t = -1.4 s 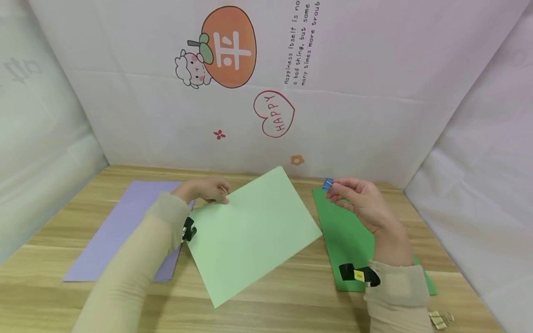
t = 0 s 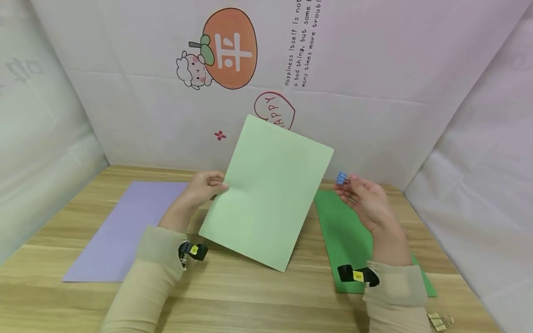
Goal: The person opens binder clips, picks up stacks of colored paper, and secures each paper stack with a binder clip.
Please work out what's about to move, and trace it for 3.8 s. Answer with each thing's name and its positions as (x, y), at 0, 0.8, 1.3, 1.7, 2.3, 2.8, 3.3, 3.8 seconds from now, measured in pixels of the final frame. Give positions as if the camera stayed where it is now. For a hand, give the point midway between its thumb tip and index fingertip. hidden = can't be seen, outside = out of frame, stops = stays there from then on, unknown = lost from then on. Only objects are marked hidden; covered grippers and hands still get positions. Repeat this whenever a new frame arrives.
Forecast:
light green paper stack: (267, 191) (268, 180) (269, 179) (270, 180) (270, 181) (271, 181) (272, 181) (268, 185)
blue binder clip: (341, 179) (328, 185) (325, 185) (322, 186) (320, 188) (319, 188) (315, 189) (313, 187)
right hand: (349, 178) (338, 184) (334, 184) (332, 186) (329, 187) (327, 188) (325, 187) (322, 186)

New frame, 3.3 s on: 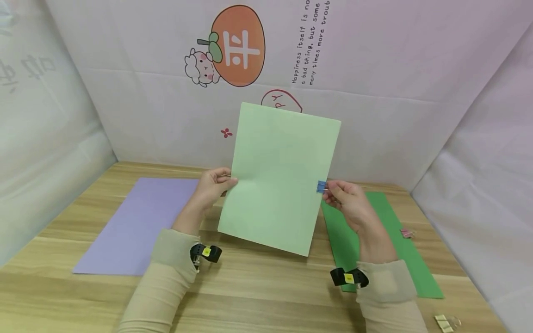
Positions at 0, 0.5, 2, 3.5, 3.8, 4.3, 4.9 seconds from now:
light green paper stack: (278, 179) (275, 182) (274, 212) (271, 230) stops
blue binder clip: (321, 187) (320, 185) (312, 205) (308, 220) stops
left hand: (241, 177) (240, 180) (242, 210) (244, 216) (244, 217) (244, 217) (242, 212)
right hand: (332, 185) (329, 185) (319, 202) (314, 217) (316, 220) (322, 221) (322, 217)

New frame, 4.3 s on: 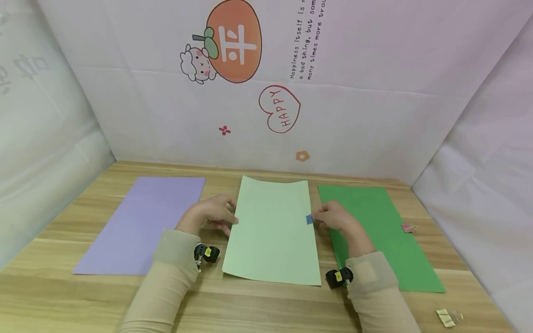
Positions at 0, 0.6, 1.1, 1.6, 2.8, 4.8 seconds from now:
purple paper stack: (145, 222) (145, 222) (145, 222) (145, 222) (162, 224) (171, 223)
left hand: (243, 216) (241, 211) (234, 204) (210, 209) (189, 227) unknown
right hand: (322, 218) (322, 215) (333, 204) (363, 206) (433, 225) unknown

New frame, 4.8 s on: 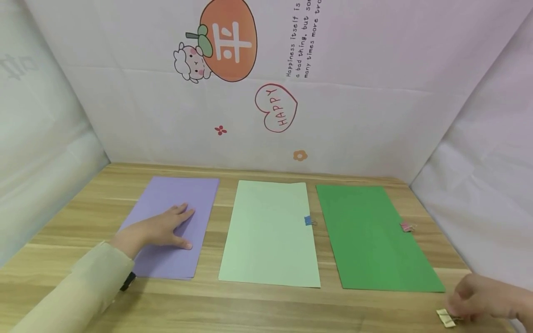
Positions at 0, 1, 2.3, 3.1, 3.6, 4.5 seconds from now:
yellow binder clip: hidden hidden (373, 208) (345, 187) (332, 180) (322, 176)

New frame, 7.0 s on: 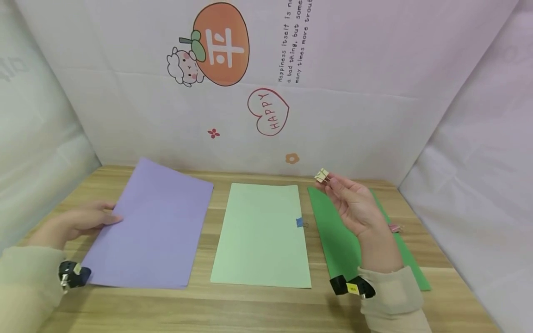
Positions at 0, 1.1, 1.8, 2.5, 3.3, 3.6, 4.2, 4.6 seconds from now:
purple paper stack: (157, 224) (146, 191) (174, 170) (203, 172) (227, 173) (234, 178) (242, 174) (241, 175)
yellow binder clip: (321, 176) (326, 174) (328, 175) (325, 178) (313, 181) (307, 182) (304, 178) (301, 182)
left hand: (125, 214) (111, 187) (142, 171) (171, 172) (195, 174) (201, 178) (208, 173) (208, 175)
right hand: (332, 178) (336, 176) (338, 176) (333, 177) (322, 178) (316, 178) (315, 173) (313, 177)

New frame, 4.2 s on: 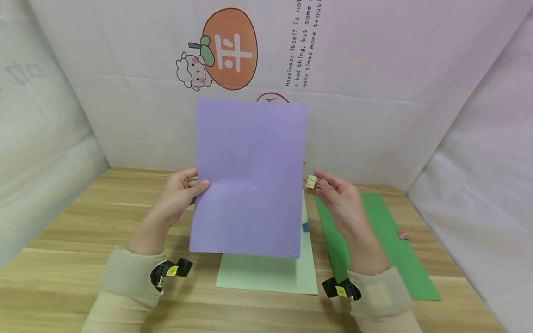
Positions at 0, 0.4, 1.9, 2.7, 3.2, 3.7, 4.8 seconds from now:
purple paper stack: (250, 179) (249, 179) (251, 182) (234, 190) (218, 189) (202, 195) hidden
yellow binder clip: (311, 182) (308, 186) (300, 193) (285, 199) (269, 198) (251, 201) hidden
left hand: (215, 176) (215, 178) (217, 180) (201, 186) (186, 187) (171, 189) unknown
right hand: (323, 177) (320, 182) (310, 194) (295, 201) (279, 201) (262, 203) unknown

